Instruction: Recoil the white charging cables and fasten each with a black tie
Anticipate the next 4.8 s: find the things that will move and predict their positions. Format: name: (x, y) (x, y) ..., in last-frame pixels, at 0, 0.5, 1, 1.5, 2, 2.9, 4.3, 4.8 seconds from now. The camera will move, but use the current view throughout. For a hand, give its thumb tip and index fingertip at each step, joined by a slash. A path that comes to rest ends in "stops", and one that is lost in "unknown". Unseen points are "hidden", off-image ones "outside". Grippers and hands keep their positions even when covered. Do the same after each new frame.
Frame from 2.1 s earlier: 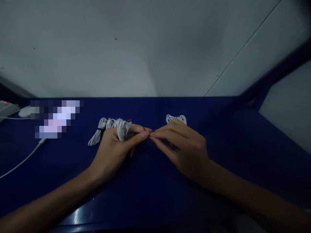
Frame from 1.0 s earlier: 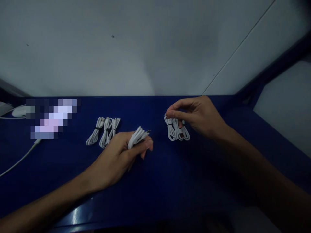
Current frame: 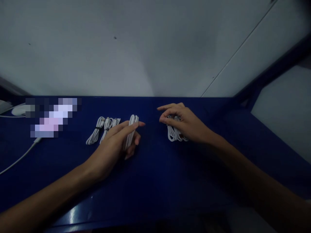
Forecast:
white USB charging cable: (131, 130) (142, 133) (147, 133) (146, 135) (146, 137) (146, 136) (144, 140) (147, 142)
left hand: (141, 121)/(146, 125) (144, 127)/(153, 125) (147, 129)/(152, 120) (150, 133)/(147, 117) (150, 137)/(150, 126) (148, 134)/(149, 125) (146, 130)/(138, 123) (148, 131)/(145, 132)
right hand: (160, 119)/(159, 123) (158, 118)/(153, 117) (148, 133)/(148, 132) (145, 133)/(150, 133) (146, 134)/(149, 133) (149, 128)/(147, 131) (148, 131)/(145, 135) (148, 128)/(149, 137)

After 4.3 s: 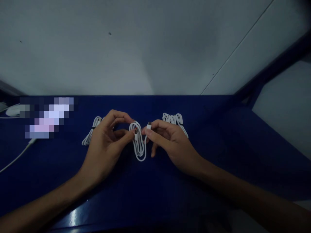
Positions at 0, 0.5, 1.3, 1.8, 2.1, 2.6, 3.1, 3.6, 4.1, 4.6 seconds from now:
left hand: (141, 131)/(133, 123) (144, 131)/(140, 132) (148, 135)/(144, 138) (147, 135)/(147, 138) (145, 132)/(149, 139) (146, 130)/(152, 135) (143, 131)/(151, 134) (146, 132)/(148, 136) (145, 129)/(150, 141) (146, 133)/(151, 144)
right hand: (142, 132)/(141, 136) (143, 129)/(145, 138) (146, 126)/(146, 133) (145, 130)/(144, 138) (145, 131)/(143, 141) (147, 128)/(148, 136) (148, 129)/(151, 139) (145, 131)/(146, 145) (145, 133)/(150, 149) (147, 133)/(153, 148)

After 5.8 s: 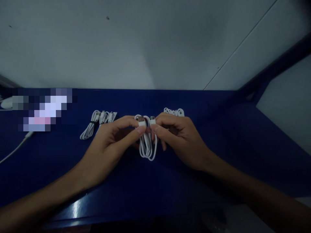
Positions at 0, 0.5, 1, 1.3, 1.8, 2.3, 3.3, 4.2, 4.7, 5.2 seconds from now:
left hand: (149, 130)/(157, 130) (151, 131)/(159, 134) (151, 127)/(158, 134) (149, 129)/(155, 134) (149, 130)/(149, 138) (149, 130)/(149, 138) (150, 130)/(154, 137) (150, 129)/(157, 135) (150, 130)/(157, 136) (149, 130)/(152, 139)

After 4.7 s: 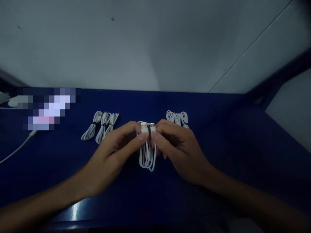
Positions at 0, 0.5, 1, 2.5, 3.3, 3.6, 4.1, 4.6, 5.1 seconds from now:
left hand: (150, 137)/(157, 143) (149, 136)/(152, 146) (146, 133)/(152, 143) (149, 137)/(151, 147) stops

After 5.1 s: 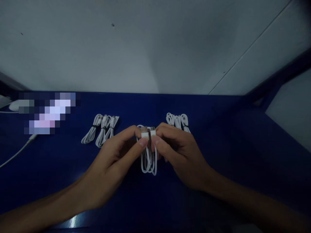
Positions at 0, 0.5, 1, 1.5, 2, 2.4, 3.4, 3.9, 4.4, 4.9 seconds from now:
white USB charging cable: (149, 151) (149, 151) (148, 151) (146, 144) (146, 139) (145, 141) (145, 136) stops
left hand: (150, 143)/(151, 151) (148, 143)/(149, 151) (148, 142)/(148, 151) (144, 135)/(142, 143) (132, 123)/(135, 128) (147, 138)/(137, 132) (145, 132)/(139, 135) (154, 142)/(145, 143) (148, 141)/(145, 140) (147, 139)/(145, 142)
right hand: (151, 139)/(159, 158) (151, 138)/(160, 158) (151, 138)/(160, 158) (153, 135)/(159, 147) (160, 122)/(161, 136) (157, 129)/(163, 141) (168, 120)/(170, 135) (164, 121)/(160, 121) (162, 122)/(158, 124) (161, 122)/(156, 125)

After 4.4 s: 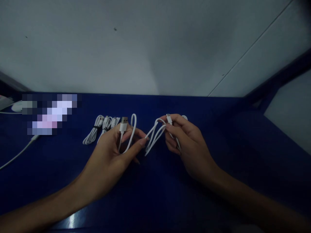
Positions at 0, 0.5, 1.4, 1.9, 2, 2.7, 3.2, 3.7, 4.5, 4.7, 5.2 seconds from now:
white USB charging cable: (149, 137) (149, 137) (153, 142) (147, 140) (147, 140) (150, 131) (150, 134) (144, 132) (136, 128) stops
left hand: (150, 141)/(146, 140) (149, 140)/(147, 142) (157, 154)/(160, 156) (158, 146)/(156, 151) (155, 146)/(156, 146) (144, 131)/(142, 147) (140, 131)/(140, 136) (142, 125)/(136, 136) (140, 122)/(134, 133) (138, 122)/(134, 133) (139, 125)/(139, 133)
right hand: (163, 123)/(159, 125) (162, 123)/(157, 126) (157, 132)/(146, 133) (150, 135)/(147, 148) (148, 136)/(143, 145) (160, 137)/(143, 128) (147, 135)/(146, 131) (159, 123)/(145, 126) (152, 144)/(154, 137) (144, 147)/(153, 149) (147, 141)/(147, 144)

